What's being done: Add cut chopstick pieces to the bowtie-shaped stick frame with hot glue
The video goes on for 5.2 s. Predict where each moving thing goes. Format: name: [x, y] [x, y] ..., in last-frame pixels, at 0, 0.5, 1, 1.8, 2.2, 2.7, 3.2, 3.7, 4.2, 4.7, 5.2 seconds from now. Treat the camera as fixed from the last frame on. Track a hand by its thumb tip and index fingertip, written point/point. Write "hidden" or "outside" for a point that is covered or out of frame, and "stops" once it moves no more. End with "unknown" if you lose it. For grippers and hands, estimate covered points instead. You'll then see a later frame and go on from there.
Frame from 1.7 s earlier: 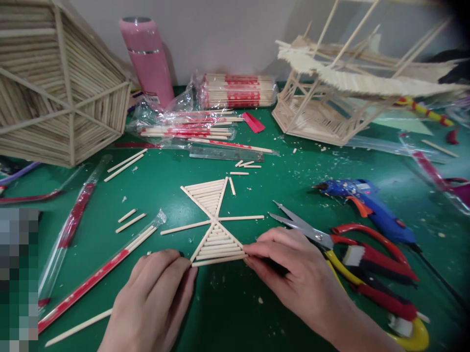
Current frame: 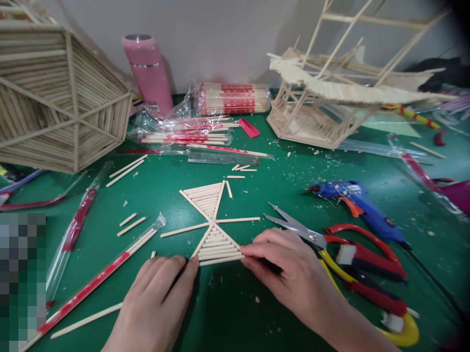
blue hot glue gun: [352, 199] [352, 199] [352, 199] [352, 199] [353, 195] [385, 199] [275, 269] [264, 267] stops
cut chopstick piece: [220, 259] [218, 260] [220, 260] [216, 293] stops
left hand: [184, 283]/[201, 261] [188, 276]/[194, 259] [189, 278]/[200, 268] [196, 289]/[210, 285] [199, 292]/[211, 292] [202, 298]/[212, 298] [187, 305]/[201, 297] [185, 309]/[197, 302] [189, 309]/[199, 306] stops
right hand: [250, 255]/[240, 255] [249, 256]/[240, 257] [245, 258]/[239, 257] [381, 233]/[378, 221] [364, 212]/[366, 204] [383, 230]/[383, 246] [285, 307]/[267, 273] [273, 301]/[255, 272] [274, 305]/[257, 277] stops

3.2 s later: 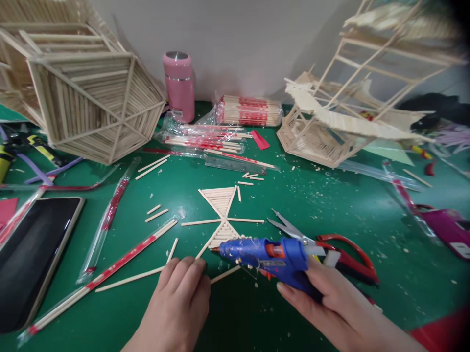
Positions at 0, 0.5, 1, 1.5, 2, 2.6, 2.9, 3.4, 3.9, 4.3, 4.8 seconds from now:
blue hot glue gun: [275, 260] [267, 258] [265, 258] [267, 258] [266, 258] [263, 261] [265, 256] [275, 257] [278, 258] [289, 258] [299, 257]
long bare chopstick: [134, 278] [134, 278] [134, 278] [134, 278] [134, 278] [134, 278] [134, 278] [134, 278] [129, 285] [135, 332] hidden
left hand: [203, 281]/[212, 278] [202, 283]/[209, 281] [206, 283]/[210, 284] [207, 283]/[210, 284] [205, 284]/[209, 285] [205, 284]/[209, 288] [211, 286]/[213, 289] [209, 283]/[214, 289] [203, 281]/[212, 288] stops
right hand: [281, 288]/[268, 263] [272, 283]/[259, 261] [272, 287]/[260, 265] [272, 285]/[260, 265] [271, 285]/[259, 266] [270, 286]/[259, 269] [272, 282]/[261, 268] [279, 282]/[269, 269] [284, 284]/[273, 268] [293, 283]/[286, 274] [301, 284]/[290, 270]

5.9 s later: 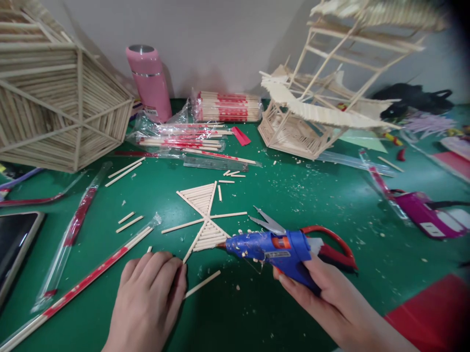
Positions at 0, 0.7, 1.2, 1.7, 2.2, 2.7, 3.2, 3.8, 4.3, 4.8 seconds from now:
blue hot glue gun: [281, 251] [286, 254] [282, 254] [290, 253] [294, 254] [297, 253] [299, 252] [301, 250] [333, 215] [312, 198]
cut chopstick piece: [202, 285] [202, 285] [202, 285] [202, 285] [202, 285] [202, 285] [201, 286] [202, 288] [217, 297] [224, 292]
left hand: [181, 272]/[183, 265] [179, 272]/[181, 263] [180, 271]/[181, 262] [179, 272]/[180, 263] [178, 273]/[180, 263] [178, 273]/[180, 263] [190, 291]/[193, 284] [189, 296]/[195, 300] [204, 301]/[207, 310] [211, 296]/[215, 301]
right hand: [284, 280]/[276, 266] [291, 283]/[282, 267] [287, 280]/[277, 263] [292, 283]/[282, 263] [300, 285]/[288, 254] [301, 282]/[288, 253] [301, 277]/[292, 274] [303, 279]/[294, 273] [320, 237]/[324, 246] [294, 268]/[279, 262]

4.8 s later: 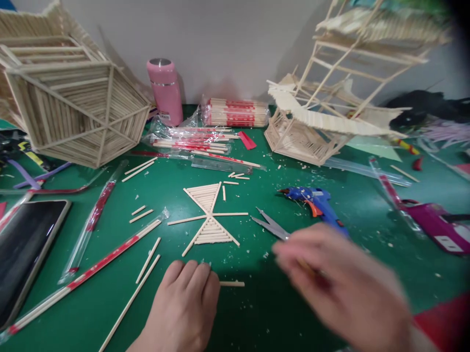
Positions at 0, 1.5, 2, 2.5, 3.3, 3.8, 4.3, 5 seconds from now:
cut chopstick piece: [224, 284] [206, 246] [209, 245] [209, 245] [220, 243] stops
left hand: [212, 284]/[215, 291] [187, 247]/[188, 252] [190, 247]/[191, 251] [191, 247]/[192, 250] [217, 248]/[221, 244] [211, 248]/[219, 243] stops
right hand: [289, 261]/[276, 256] [219, 242]/[212, 248] [220, 242]/[213, 248] [219, 242]/[212, 245] [242, 242]/[241, 241] [243, 239]/[241, 246] stops

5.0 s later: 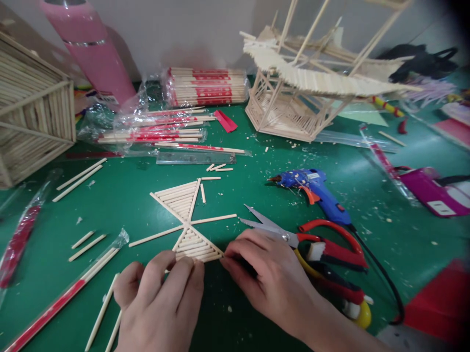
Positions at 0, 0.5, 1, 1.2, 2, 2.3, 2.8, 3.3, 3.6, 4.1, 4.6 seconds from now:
cut chopstick piece: [204, 261] [192, 265] stops
left hand: [189, 276]/[199, 261] [162, 281]/[160, 273] [154, 282]/[160, 272] [156, 282]/[162, 272] [160, 294]/[170, 272] [158, 290]/[167, 271] [156, 290]/[167, 273] [159, 286]/[167, 275] [159, 285]/[167, 275] [160, 283]/[167, 275] [158, 288]/[167, 272]

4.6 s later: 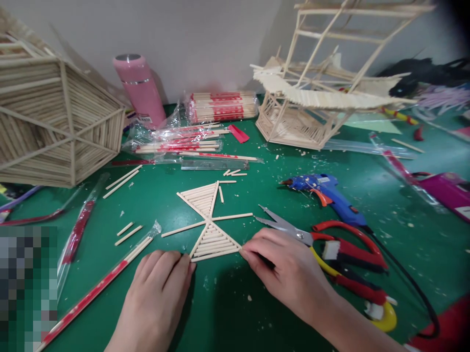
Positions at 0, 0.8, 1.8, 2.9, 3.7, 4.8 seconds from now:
left hand: [187, 272]/[192, 261] [186, 273]/[200, 255] [187, 276]/[200, 257] [189, 269]/[189, 246] [185, 275]/[191, 260] [187, 266]/[192, 267]

